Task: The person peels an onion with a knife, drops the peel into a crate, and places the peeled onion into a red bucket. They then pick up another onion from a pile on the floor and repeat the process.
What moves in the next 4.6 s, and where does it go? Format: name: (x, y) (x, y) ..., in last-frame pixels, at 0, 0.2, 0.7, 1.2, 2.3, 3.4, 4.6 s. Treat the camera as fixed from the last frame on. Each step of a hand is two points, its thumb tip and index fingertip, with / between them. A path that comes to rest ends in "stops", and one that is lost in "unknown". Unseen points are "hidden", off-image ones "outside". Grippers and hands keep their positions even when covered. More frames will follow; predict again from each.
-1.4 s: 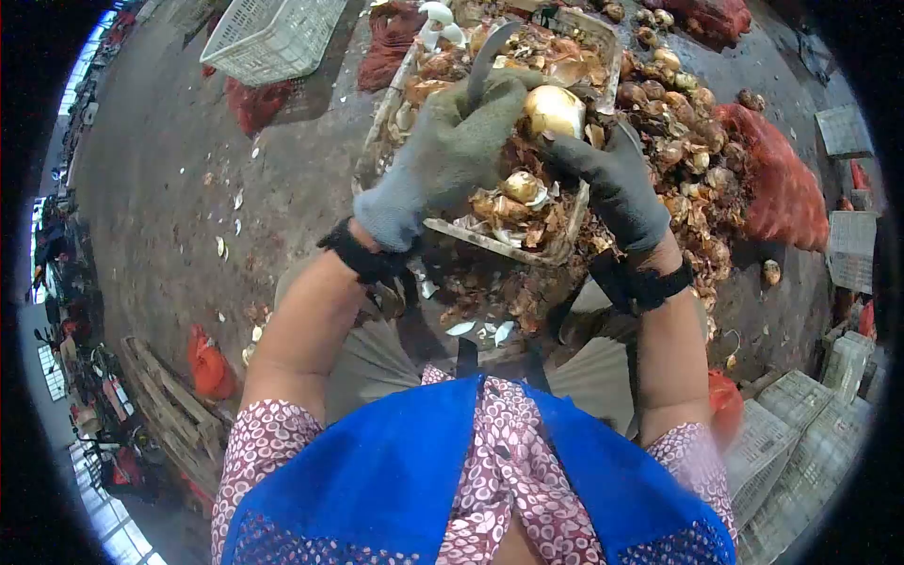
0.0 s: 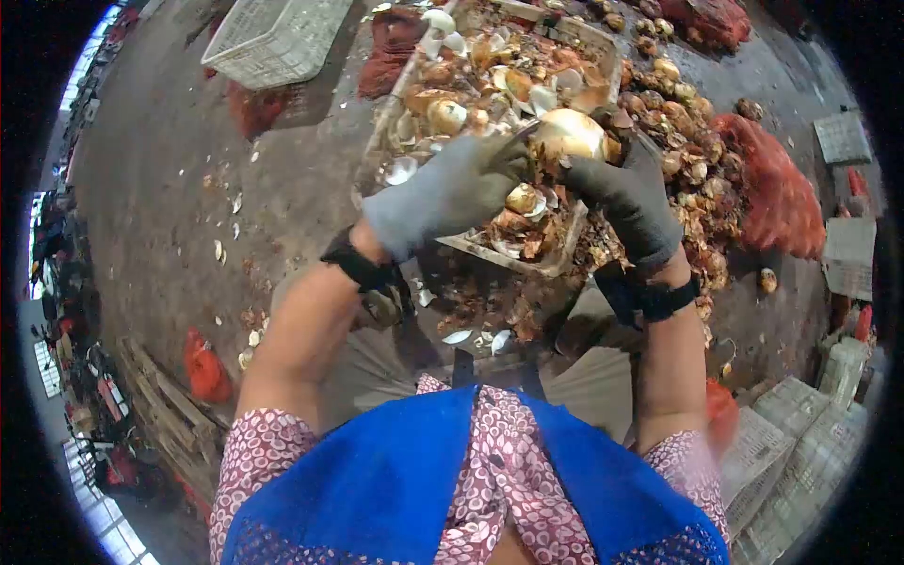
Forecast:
curved-blade knife: (511, 144) (506, 148) (504, 89) (476, 77) (432, 58) (522, 112) (513, 145)
onion: (571, 138) (584, 147) (559, 124) (557, 139) (553, 129) (535, 136) hidden
left hand: (514, 189)/(525, 159) (526, 197)/(529, 203) (523, 123)/(527, 116) (500, 108)/(499, 72) (506, 105)/(498, 76) (495, 112)/(504, 85) (529, 163)/(530, 114)
right hand: (569, 159)/(567, 118) (594, 169)/(579, 128) (568, 144)/(555, 121) (574, 143)/(563, 117) (565, 129)/(541, 124) (556, 136)/(530, 119) (736, 406)/(742, 396)

